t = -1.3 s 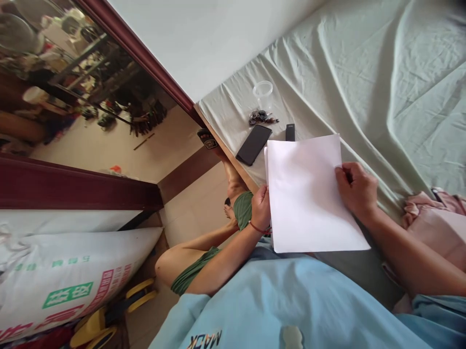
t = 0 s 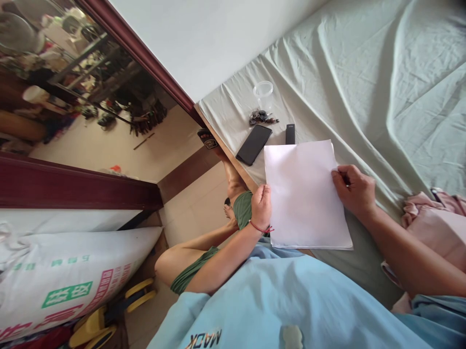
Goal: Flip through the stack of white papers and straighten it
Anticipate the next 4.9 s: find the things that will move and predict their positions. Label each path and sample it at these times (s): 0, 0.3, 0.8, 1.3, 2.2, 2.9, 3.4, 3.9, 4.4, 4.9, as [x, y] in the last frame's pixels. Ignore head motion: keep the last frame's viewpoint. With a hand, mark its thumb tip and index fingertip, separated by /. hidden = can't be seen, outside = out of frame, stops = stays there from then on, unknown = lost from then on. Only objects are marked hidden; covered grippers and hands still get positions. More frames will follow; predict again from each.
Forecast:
stack of white papers: [304, 195] [305, 195] [304, 197] [305, 199] [301, 196] [301, 196] [303, 198] [308, 200] [311, 203] [318, 207]
left hand: [268, 184]/[271, 195] [271, 184]/[271, 195] [273, 186]/[273, 196] [271, 187]/[273, 197] [267, 168]/[269, 175] [266, 168]/[269, 168] [268, 174]/[270, 183] [275, 173]/[275, 182] [277, 177]/[274, 191] [285, 178]/[285, 190]
right hand: [334, 174]/[335, 174] [332, 174]/[334, 173] [326, 153]/[317, 150] [285, 150]/[283, 156] [282, 148]/[274, 148] [279, 149]/[265, 146] [272, 148]/[274, 156] [271, 152]/[275, 160] [275, 152]/[282, 160] [300, 155]/[301, 160]

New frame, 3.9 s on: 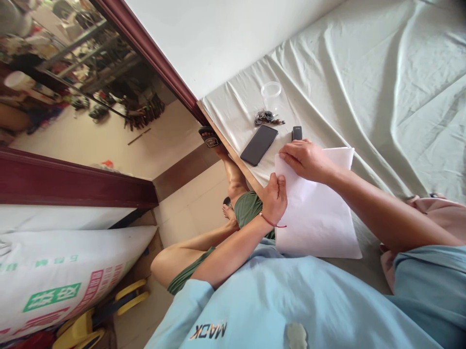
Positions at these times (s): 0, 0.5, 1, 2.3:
stack of white papers: [316, 203] [318, 206] [323, 210] [328, 202]
left hand: [284, 175]/[282, 184] [285, 179]/[281, 192] [291, 180]/[291, 192] [291, 174]/[294, 182]
right hand: [281, 154]/[283, 162] [283, 154]/[289, 162] [306, 157]/[306, 163] [300, 150]/[294, 156]

